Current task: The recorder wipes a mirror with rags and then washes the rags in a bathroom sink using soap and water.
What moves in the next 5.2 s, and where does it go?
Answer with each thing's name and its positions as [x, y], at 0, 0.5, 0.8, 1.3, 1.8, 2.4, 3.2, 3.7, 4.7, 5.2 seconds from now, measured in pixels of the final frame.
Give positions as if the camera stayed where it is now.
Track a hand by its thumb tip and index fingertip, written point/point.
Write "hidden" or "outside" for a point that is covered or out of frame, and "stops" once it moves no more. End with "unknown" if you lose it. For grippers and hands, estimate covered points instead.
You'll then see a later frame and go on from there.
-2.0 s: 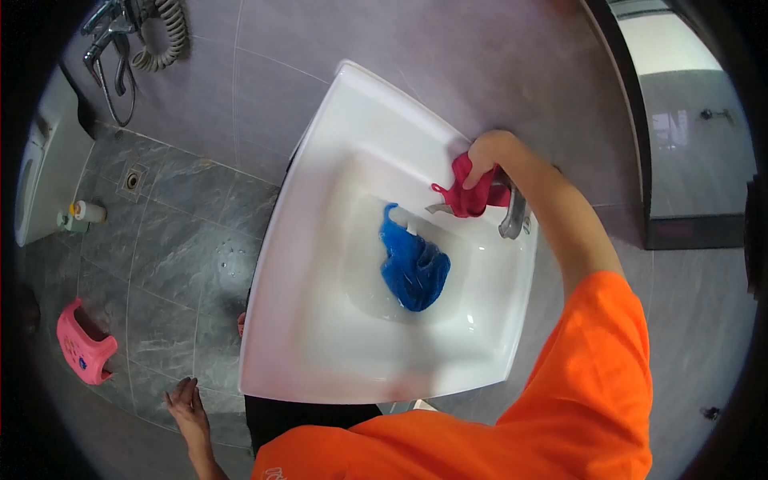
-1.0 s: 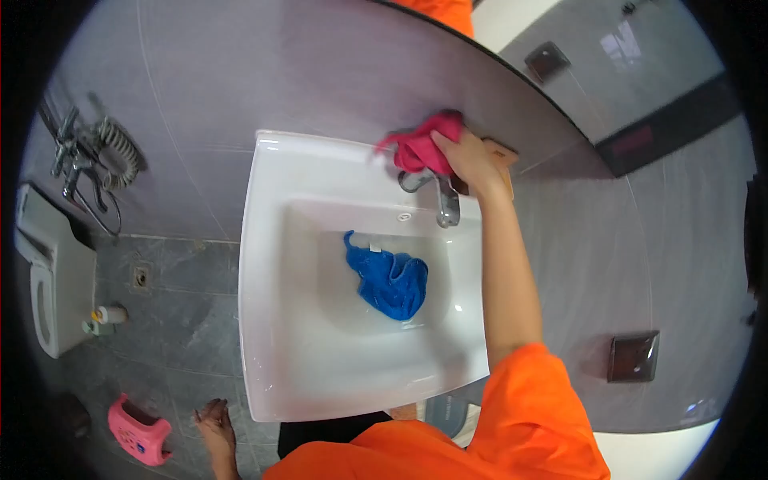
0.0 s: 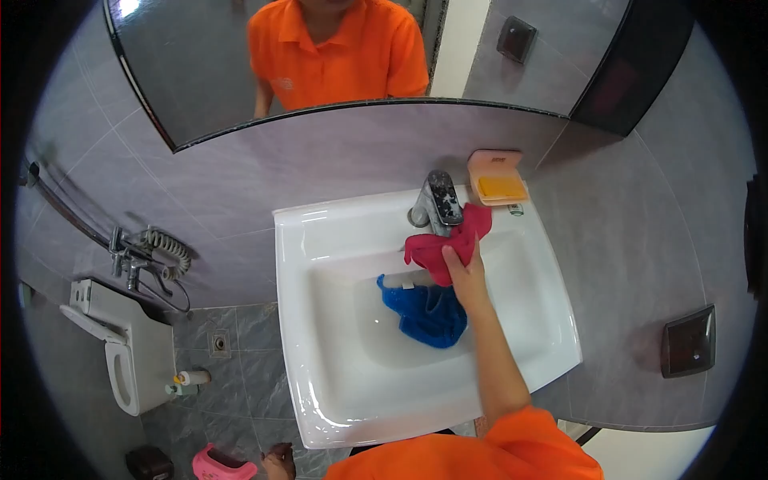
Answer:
pink rag: [444, 248] [430, 238] [426, 211] [454, 203] [468, 226] [430, 208] [428, 212] [404, 209] [446, 204] [505, 271]
left hand: [290, 446]/[286, 444] [298, 446]/[299, 442] [292, 450]/[292, 445] [284, 460]/[283, 455] [315, 446]/[314, 444] [325, 458]/[325, 454] [332, 456]/[332, 452] [324, 459]/[324, 454] [254, 394]/[251, 389] [487, 192]/[482, 179]
right hand: [451, 246]/[463, 225] [449, 201]/[432, 208] [450, 181]/[445, 177] [429, 219]/[436, 199] [423, 245]/[429, 216] [377, 233]/[372, 223] [429, 207]/[420, 194] [418, 242]/[404, 222] [440, 223]/[441, 218] [526, 273]/[520, 258]

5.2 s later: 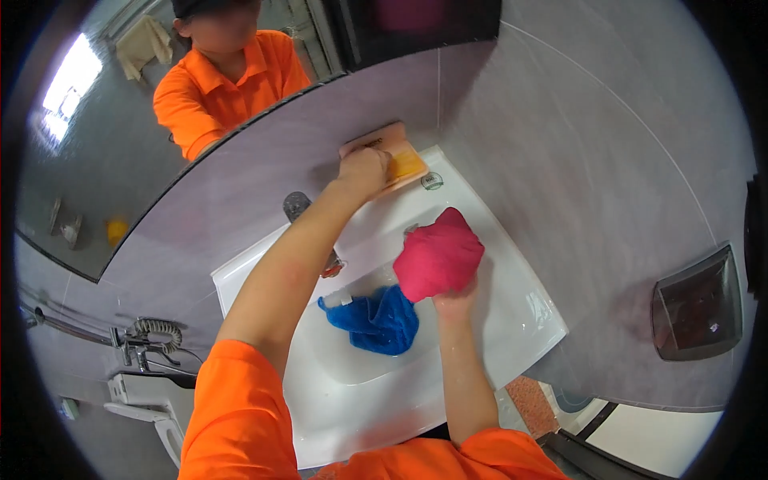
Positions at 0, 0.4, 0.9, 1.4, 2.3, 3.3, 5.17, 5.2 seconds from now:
pink rag: [438, 256] [441, 249] [442, 231] [420, 244] [401, 303] [394, 284] [403, 167] [408, 171]
large yellow soap bar: [403, 166] [401, 169] [397, 152] [390, 197] [373, 310] [395, 266] [302, 159] [303, 165]
small soap slivers: hidden hidden hidden [377, 184] [377, 184] [377, 184] [317, 187] [317, 191]
left hand: [388, 179]/[380, 167] [385, 180]/[375, 172] [394, 170]/[382, 159] [424, 275]/[423, 264] [363, 326]/[361, 320] [388, 298]/[384, 309] [330, 159]/[338, 160] [321, 165]/[329, 164]
right hand: [465, 250]/[452, 236] [474, 247]/[458, 232] [477, 223]/[453, 206] [425, 237]/[431, 218] [414, 268]/[406, 262] [404, 260]/[404, 247] [375, 168]/[397, 149] [369, 179]/[389, 159]

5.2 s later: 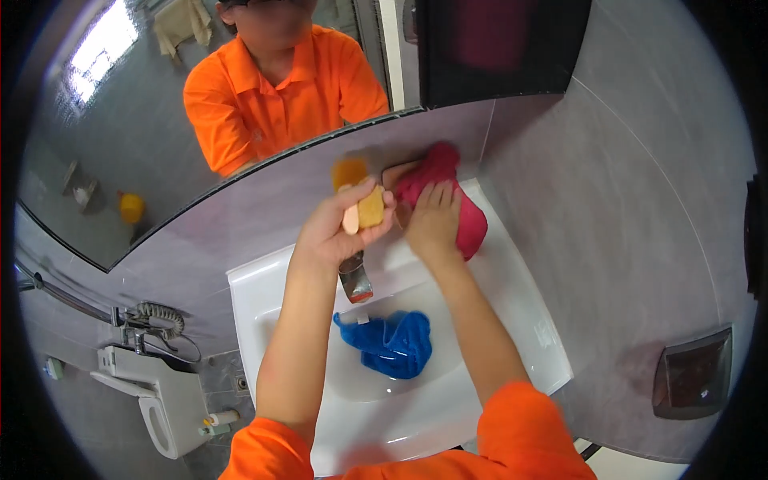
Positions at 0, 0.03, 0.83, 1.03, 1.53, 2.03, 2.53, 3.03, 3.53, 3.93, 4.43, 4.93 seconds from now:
pink rag: [446, 196] [451, 200] [441, 213] [454, 199] [453, 216] [434, 191] [481, 227] [423, 237] [427, 236] [434, 200] [445, 188] [440, 195]
large yellow soap bar: [350, 175] [351, 182] [300, 228] [289, 236] [285, 247] [273, 260] [297, 260] [289, 272] [275, 283] [269, 294] [273, 294] [276, 301]
small soap slivers: [365, 210] [364, 215] [317, 266] [307, 273] [304, 288] [289, 301] [311, 300] [305, 311] [292, 323] [286, 331] [289, 332] [293, 343]
left hand: [381, 182]/[387, 183] [371, 186]/[378, 186] [324, 240]/[331, 234] [318, 249]/[318, 244] [314, 263]/[316, 257] [299, 278]/[304, 271] [324, 277]/[325, 271] [313, 290]/[317, 283] [301, 302]/[307, 292] [294, 314]/[298, 305] [297, 313]/[299, 306] [303, 322]/[305, 315]
right hand: [418, 193]/[442, 175] [410, 202]/[432, 185] [438, 205]/[439, 201] [426, 206]/[421, 201] [428, 208]/[429, 203] [432, 229]/[440, 195] [479, 187]/[474, 177] [422, 220]/[426, 218] [437, 214]/[439, 207] [398, 179]/[404, 164] [426, 197]/[422, 188] [419, 202]/[420, 204]

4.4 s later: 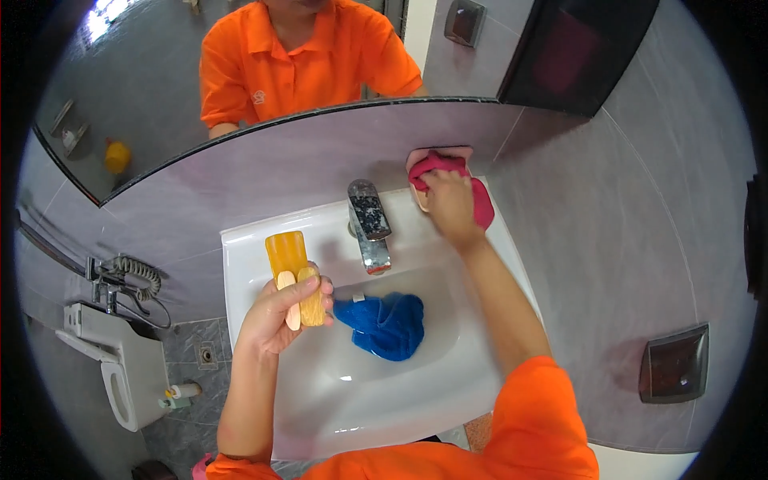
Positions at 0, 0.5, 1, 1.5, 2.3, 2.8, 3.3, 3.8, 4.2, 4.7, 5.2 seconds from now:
pink rag: [456, 180] [450, 186] [456, 204] [459, 204] [448, 230] [459, 229] [465, 208] [448, 200] [465, 221] [456, 212] [440, 224]
large yellow soap bar: [288, 256] [293, 263] [274, 275] [291, 275] [322, 274] [322, 282] [293, 285] [282, 289] [351, 278] [324, 286] [399, 181]
small soap slivers: [302, 299] [309, 310] [293, 320] [309, 320] [336, 321] [335, 330] [310, 333] [300, 336] [359, 329] [335, 332] [395, 226]
left hand: [314, 279]/[314, 272] [323, 288]/[322, 282] [304, 300]/[304, 292] unknown
right hand: [437, 185]/[433, 177] [430, 189]/[429, 191] [415, 209]/[413, 207] [420, 201]/[430, 173] [446, 196]/[439, 199] [465, 188]/[467, 186] [454, 193]/[460, 179] [433, 181]/[437, 174] [477, 201]/[467, 195] [485, 191]/[472, 173] [485, 203]/[472, 180]

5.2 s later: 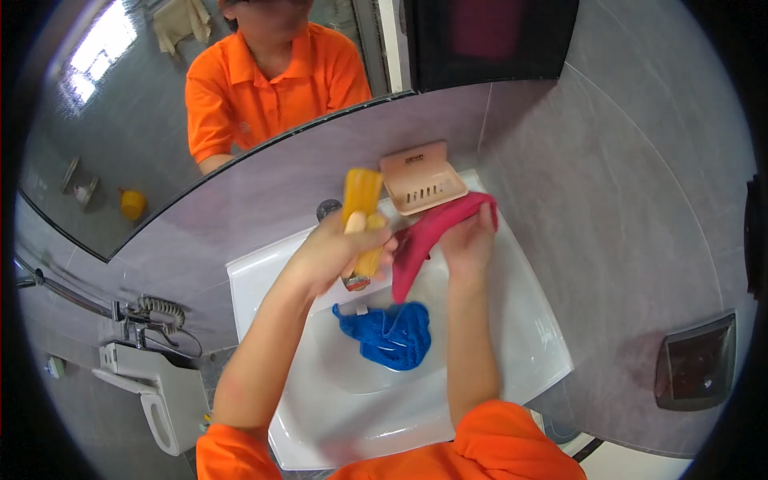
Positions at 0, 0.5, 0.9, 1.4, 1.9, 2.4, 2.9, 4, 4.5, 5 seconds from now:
pink rag: [430, 228] [389, 252] [462, 235] [430, 254] [426, 277] [346, 293] [297, 373] [407, 342] [344, 330] [278, 272]
blue rag: [392, 335] [392, 335] [392, 335] [392, 335] [397, 345] [380, 352] stops
large yellow soap bar: [361, 196] [442, 181] [436, 193] [428, 197] stops
left hand: [397, 230]/[393, 223] [450, 198]/[425, 170] [442, 183]/[427, 162] [383, 235]/[384, 219] [382, 346]/[388, 331] [295, 382]/[294, 361] [266, 373]/[269, 345] [284, 387]/[264, 366] [301, 407]/[278, 387] [301, 415]/[277, 389]
right hand: [473, 198]/[457, 176] [384, 245]/[383, 241] [451, 208]/[453, 203] [441, 264]/[431, 245] [432, 288]/[437, 271] [335, 306]/[346, 293] [286, 388]/[298, 375] [398, 366]/[392, 354] [318, 331]/[314, 312] [255, 303]/[252, 270]

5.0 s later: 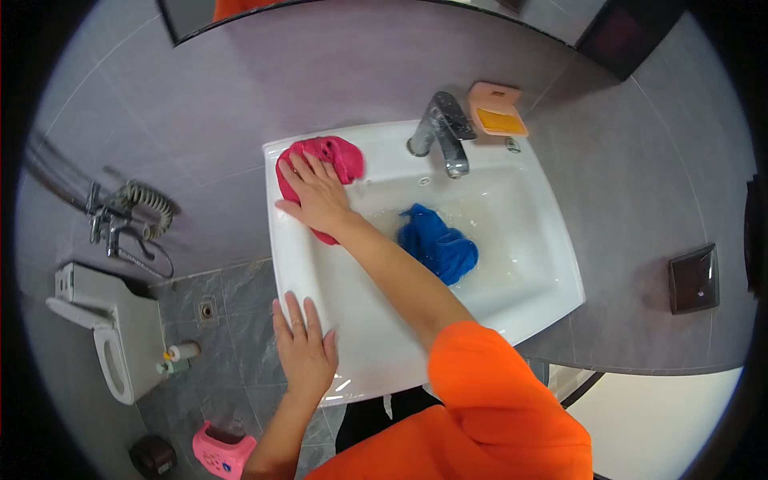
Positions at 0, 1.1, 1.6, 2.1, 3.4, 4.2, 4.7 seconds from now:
pink rag: [324, 166] [496, 196] [415, 252] [512, 230] [530, 127] [456, 167] [432, 141]
blue rag: [438, 245] [431, 253] [381, 292] [412, 252] [402, 262] [414, 258] [416, 263]
left hand: [328, 338]/[306, 303] [436, 267]/[429, 256] [405, 306]/[377, 297] [420, 251]/[417, 250] [403, 250]/[406, 242] [411, 249]/[409, 241] [410, 238]/[410, 234]
right hand: [285, 200]/[292, 159] [490, 227]/[492, 217] [441, 277]/[429, 265] [542, 229]/[539, 224] [549, 129]/[548, 114] [465, 160]/[459, 144] [431, 99]/[427, 92]

